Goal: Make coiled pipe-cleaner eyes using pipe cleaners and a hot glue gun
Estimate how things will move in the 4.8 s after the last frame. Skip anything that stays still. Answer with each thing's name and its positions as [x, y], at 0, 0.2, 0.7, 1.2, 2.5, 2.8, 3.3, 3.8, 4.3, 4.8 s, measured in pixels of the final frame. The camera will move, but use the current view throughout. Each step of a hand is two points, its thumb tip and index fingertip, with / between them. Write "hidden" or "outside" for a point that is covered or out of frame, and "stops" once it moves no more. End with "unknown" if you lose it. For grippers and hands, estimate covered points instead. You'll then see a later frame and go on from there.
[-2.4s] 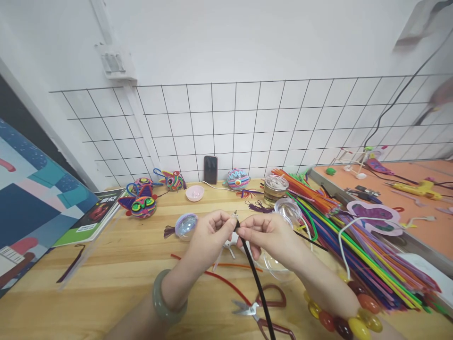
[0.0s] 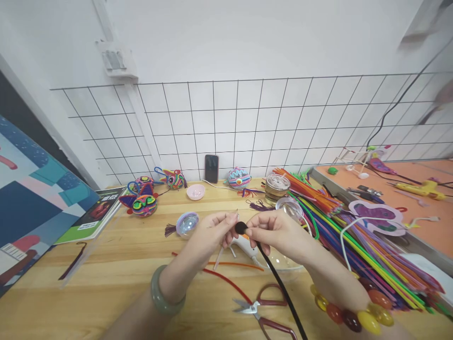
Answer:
black pipe cleaner coil: [241, 228] [241, 231] [242, 232] [228, 224] [226, 219] [238, 229] [249, 239] [246, 238] [247, 237] [227, 215]
black pipe cleaner stem: [280, 281] [279, 281] [279, 282] [266, 268] [287, 259] [311, 277] [332, 291] [325, 281] [261, 269] [261, 269]
red-handled scissors: [261, 311] [261, 311] [261, 311] [261, 311] [273, 318] [269, 286] [259, 268] [256, 265] [264, 266] [270, 306]
left hand: [240, 213]/[239, 231] [247, 223]/[240, 235] [248, 226]/[245, 236] [233, 218]/[230, 226] [230, 213]/[228, 224] [241, 222]/[239, 235] [256, 237]/[255, 243] [253, 232]/[255, 242] [251, 229]/[249, 239] [228, 209]/[228, 217]
right hand: [245, 231]/[248, 240] [244, 237]/[246, 243] [244, 233]/[247, 242] [250, 215]/[246, 223] [279, 330]/[262, 294] [268, 298]/[265, 261] [253, 269]/[252, 242] [254, 262]/[251, 240] [260, 265]/[256, 246] [281, 319]/[269, 310]

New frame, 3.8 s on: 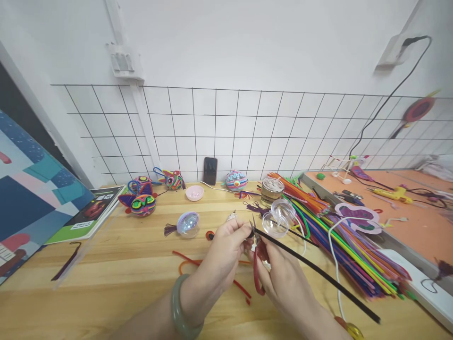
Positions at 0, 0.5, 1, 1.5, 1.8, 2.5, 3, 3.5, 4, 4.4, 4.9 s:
black pipe cleaner coil: [251, 231] [251, 231] [232, 211] [230, 208] [248, 228] [254, 235] [246, 227] [224, 204] [224, 203] [225, 205] [228, 207]
black pipe cleaner stem: [317, 270] [274, 259] stops
red-handled scissors: [257, 258] [264, 259] [267, 300] stops
clear plastic half-sphere: [280, 255] [280, 255] [280, 255] [280, 255] hidden hidden hidden hidden [276, 258] [288, 274] [285, 212]
left hand: [256, 226]/[258, 234] [254, 224]/[252, 233] [234, 205]/[232, 213] [232, 203]/[231, 212] [252, 222]/[251, 231] [256, 233]/[253, 238] [248, 224]/[245, 229] [224, 201]/[223, 205] [223, 201]/[222, 205] [225, 202]/[223, 206] [229, 205]/[226, 209]
right hand: [256, 254]/[252, 235] [261, 257]/[257, 241] [278, 309]/[268, 301] unknown

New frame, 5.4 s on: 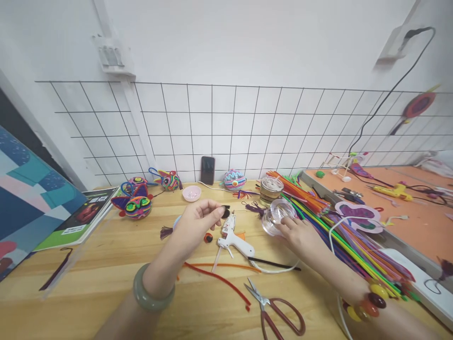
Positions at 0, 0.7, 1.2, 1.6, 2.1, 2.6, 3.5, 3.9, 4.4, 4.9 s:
black pipe cleaner coil: [226, 212] [223, 210] [219, 207] [220, 207] [217, 205] [217, 205] [221, 209] stops
white hot glue gun: [233, 239] [233, 239] [233, 239] [230, 237] [232, 232] [265, 213] [270, 223] stops
clear plastic half-sphere: [276, 219] [251, 202] [246, 195] [235, 195] stops
clear plastic half-sphere: [273, 223] [252, 203] [247, 196] [255, 200] stops
left hand: [225, 208]/[223, 212] [223, 206]/[222, 211] [219, 205]/[218, 209] [219, 204]/[219, 209] [217, 201]/[216, 207] [217, 203]/[216, 208] [223, 206]/[220, 211] stops
right hand: [280, 232]/[280, 230] [256, 214]/[254, 206] [253, 204]/[252, 198] [241, 248]/[242, 243] [243, 242]/[239, 233] [264, 227]/[255, 221] [268, 240]/[260, 247] stops

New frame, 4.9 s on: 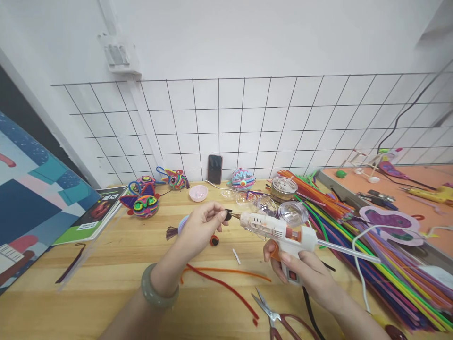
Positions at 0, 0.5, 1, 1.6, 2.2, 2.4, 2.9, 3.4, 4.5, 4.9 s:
black pipe cleaner coil: [228, 214] [227, 214] [226, 214] [229, 216] [227, 215] [226, 215] [231, 220] [249, 232] [264, 244] [262, 246]
white hot glue gun: [282, 234] [282, 234] [283, 234] [283, 235] [283, 234] [286, 231] [256, 244] [260, 259] stops
left hand: [228, 212]/[226, 215] [228, 211]/[225, 216] [227, 212]/[225, 216] [230, 214]/[227, 217] [229, 212]/[225, 216] [229, 212]/[225, 217] [233, 216]/[229, 222] [250, 229]/[246, 233] [268, 240]/[263, 244] [262, 242]/[263, 246]
right hand: [279, 252]/[268, 257] [280, 252]/[269, 258] [280, 252]/[270, 258] [280, 251]/[271, 257] [280, 251]/[271, 258] [281, 247]/[272, 253] [267, 252]/[260, 249] [265, 250]/[263, 242] [268, 246]/[267, 252] [267, 247]/[267, 255]

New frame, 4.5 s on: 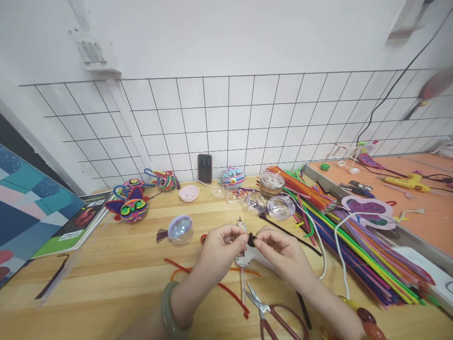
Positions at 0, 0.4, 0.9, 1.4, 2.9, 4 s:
left hand: [253, 235]/[250, 240] [249, 238]/[250, 242] [244, 240]/[251, 249] [243, 240]/[251, 247] [245, 243]/[251, 246] [243, 242]/[245, 252]

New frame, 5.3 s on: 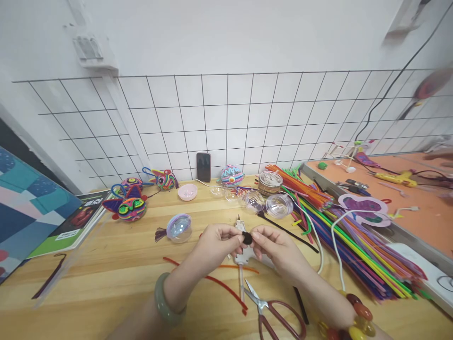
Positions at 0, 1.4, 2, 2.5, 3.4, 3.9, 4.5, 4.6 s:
right hand: [252, 232]/[251, 241] [248, 241]/[246, 234] [250, 240]/[249, 230] stops

